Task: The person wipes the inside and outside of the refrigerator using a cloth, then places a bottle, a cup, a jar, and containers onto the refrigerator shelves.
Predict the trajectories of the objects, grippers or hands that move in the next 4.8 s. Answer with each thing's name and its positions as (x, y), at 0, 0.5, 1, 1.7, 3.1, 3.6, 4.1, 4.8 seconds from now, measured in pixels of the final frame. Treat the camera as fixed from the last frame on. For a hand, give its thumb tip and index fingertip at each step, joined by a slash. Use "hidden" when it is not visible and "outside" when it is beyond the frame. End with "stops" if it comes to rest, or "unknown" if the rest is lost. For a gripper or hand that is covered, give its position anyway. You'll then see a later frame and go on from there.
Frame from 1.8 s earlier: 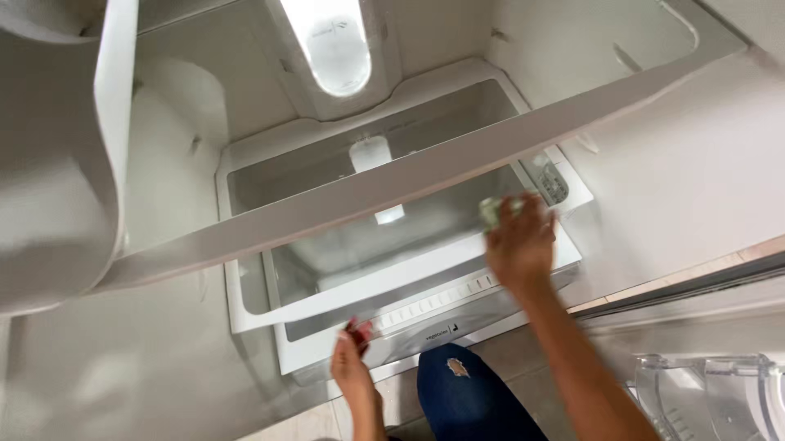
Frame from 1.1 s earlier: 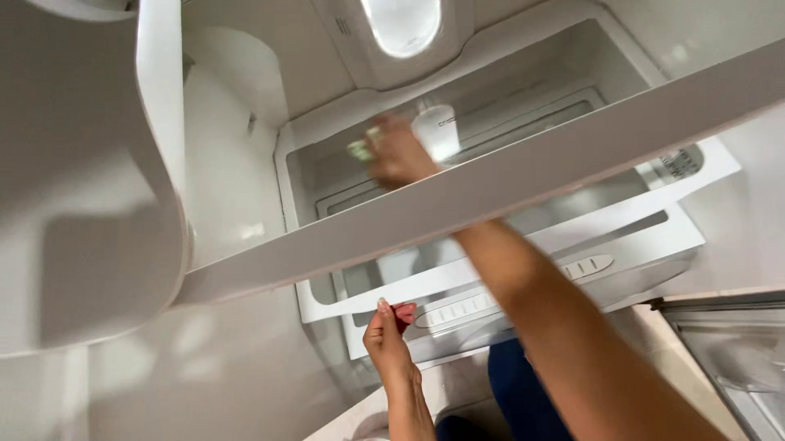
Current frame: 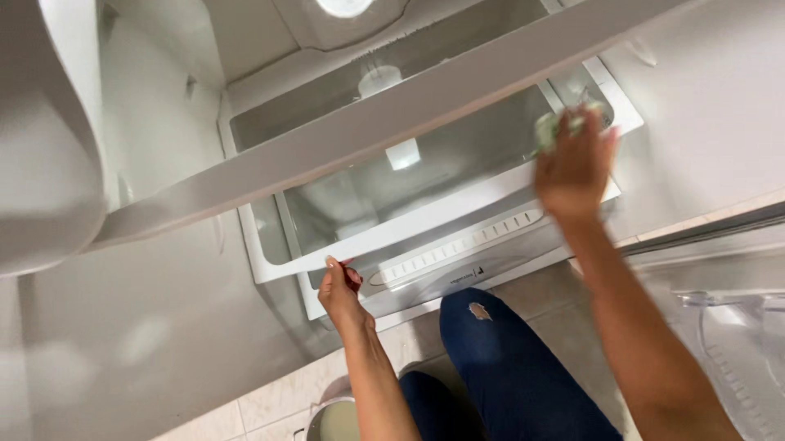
green and white striped cloth: (559, 127) (300, 240) (354, 226) hidden (497, 155) (271, 262) (471, 185) hidden
left hand: (327, 258)/(349, 263) (299, 316)/(333, 296) (318, 296)/(345, 283) (321, 267)/(326, 265) (330, 269)/(334, 267) (301, 328)/(327, 303) (360, 276)/(392, 288) (371, 253)/(388, 266)
right hand: (540, 153)/(561, 113) (299, 266)/(295, 226) (354, 247)/(339, 222) (459, 117)/(478, 73) (541, 164)/(511, 141) (266, 285)/(258, 252) (455, 204)/(467, 170) (537, 85)/(563, 43)

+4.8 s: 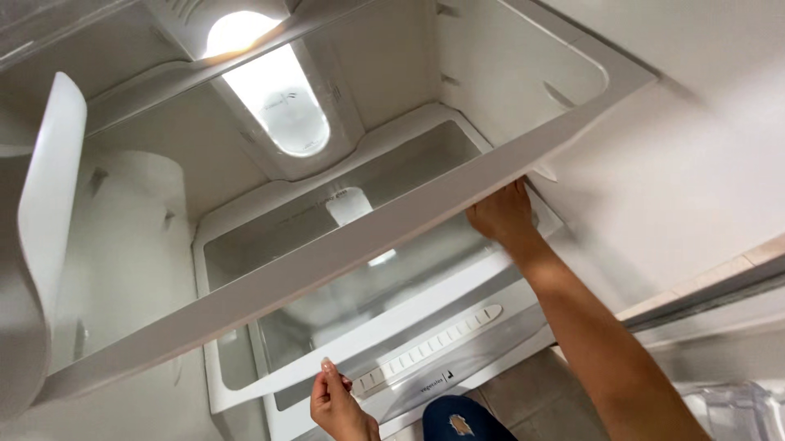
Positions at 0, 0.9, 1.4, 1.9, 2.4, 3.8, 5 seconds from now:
green and white striped cloth: hidden (339, 180) (267, 225) hidden hidden (431, 288) (466, 326)
left hand: (323, 364)/(340, 376) (325, 365)/(338, 377) (327, 365)/(341, 378) (333, 364)/(342, 378) (326, 363)/(334, 378) (389, 431)/(394, 418) outside
right hand: (462, 196)/(478, 163) (335, 192)/(333, 162) (262, 237)/(258, 213) (213, 333)/(197, 307) (442, 213)/(448, 191) (428, 303)/(424, 285) (453, 344)/(454, 319)

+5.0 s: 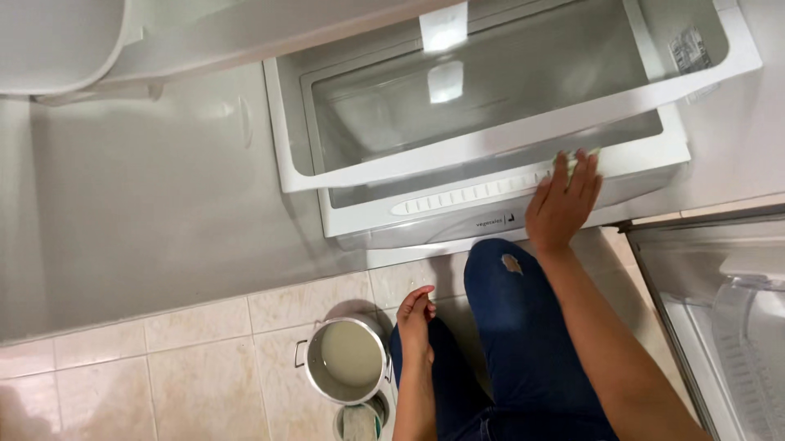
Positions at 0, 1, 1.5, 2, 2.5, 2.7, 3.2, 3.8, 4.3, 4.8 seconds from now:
green and white striped cloth: (572, 163) (451, 187) (406, 196) (681, 144) (435, 210) (369, 227) (404, 285) (252, 160) (307, 270) (432, 286)
left hand: (426, 295)/(434, 286) (422, 297)/(429, 288) (412, 310)/(418, 303) (467, 299)/(477, 292) (432, 322)/(439, 313) (407, 346)/(413, 336) (418, 333)/(418, 316) (404, 348)/(409, 338) (414, 345)/(420, 335) (465, 329)/(435, 295)
right hand: (548, 179)/(559, 153) (445, 177)/(444, 185) (400, 220)/(381, 203) (653, 158)/(671, 134) (408, 248)/(419, 213) (364, 256)/(348, 235) (402, 275)/(387, 257) (261, 164)/(237, 124) (326, 286)/(305, 265) (443, 257)/(424, 249)

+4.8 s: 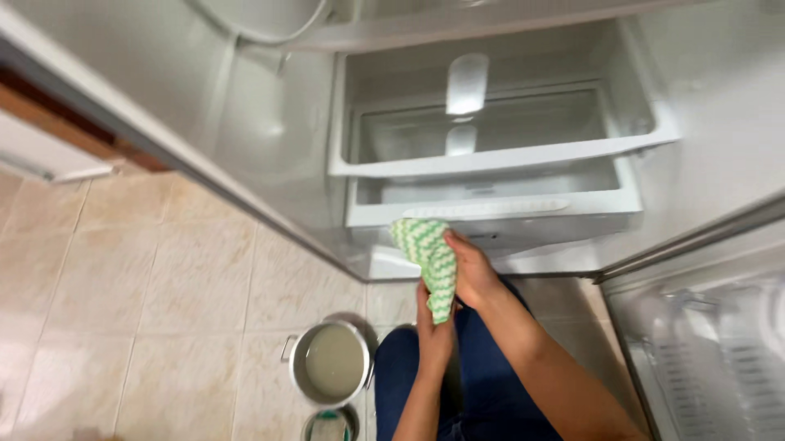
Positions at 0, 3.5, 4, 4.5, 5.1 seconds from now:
green and white striped cloth: (429, 260) hidden outside outside hidden
left hand: (450, 302)/(430, 272) outside outside outside unknown

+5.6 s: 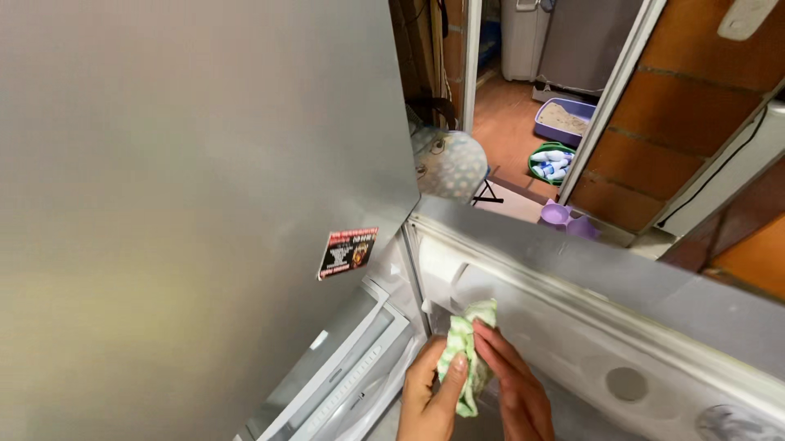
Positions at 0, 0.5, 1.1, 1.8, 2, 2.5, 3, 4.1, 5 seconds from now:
green and white striped cloth: (467, 352) (601, 270) (437, 210) (476, 259) (439, 239) (448, 243) (465, 215) (473, 229) outside
left hand: (464, 350)/(476, 343) (553, 272)/(562, 280) (470, 325)/(472, 317) (481, 329)/(472, 350) (477, 338)/(472, 356) (475, 342)/(476, 357) (471, 341)/(476, 350) (479, 325)/(496, 356) (767, 434)/outside
right hand: (508, 389)/(475, 337) (607, 276)/(642, 236) (428, 233)/(436, 187) (484, 297)/(467, 267) (447, 274)/(437, 252) (456, 285)/(437, 246) (444, 244)/(450, 199) (445, 234)/(471, 195) outside

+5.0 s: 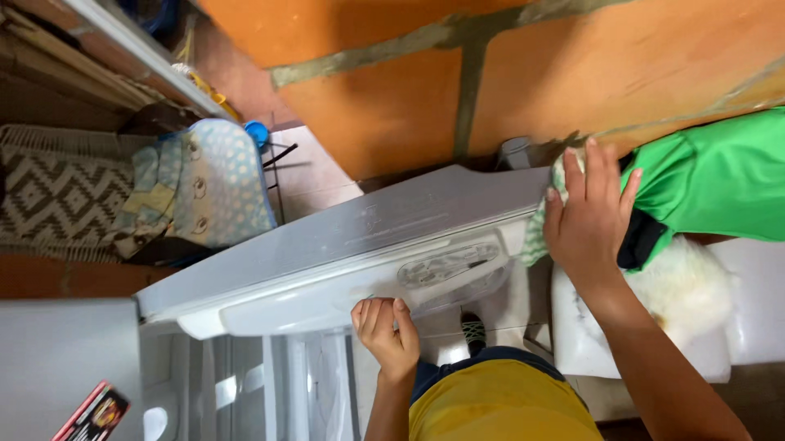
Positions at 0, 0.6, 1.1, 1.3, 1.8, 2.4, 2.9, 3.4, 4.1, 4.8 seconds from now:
green and white striped cloth: (554, 202) (268, 250) (201, 286) (273, 246) (386, 218) (322, 238) (240, 265) (287, 254) (391, 250) (217, 315)
left hand: (392, 301)/(404, 315) (290, 371)/(316, 378) (281, 387)/(310, 389) (313, 353)/(332, 370) (354, 322)/(370, 344) (308, 349)/(331, 368) (263, 373)/(289, 379) (278, 353)/(302, 364) (334, 328)/(352, 348) (276, 386)/(309, 391)
right hand: (551, 188)/(567, 152) (246, 294)/(236, 254) (203, 322)/(166, 291) (289, 287)/(253, 279) (406, 261)/(370, 261) (342, 273)/(308, 277) (262, 295)/(224, 300) (313, 287)/(268, 285) (410, 281)/(377, 269) (248, 344)/(207, 336)

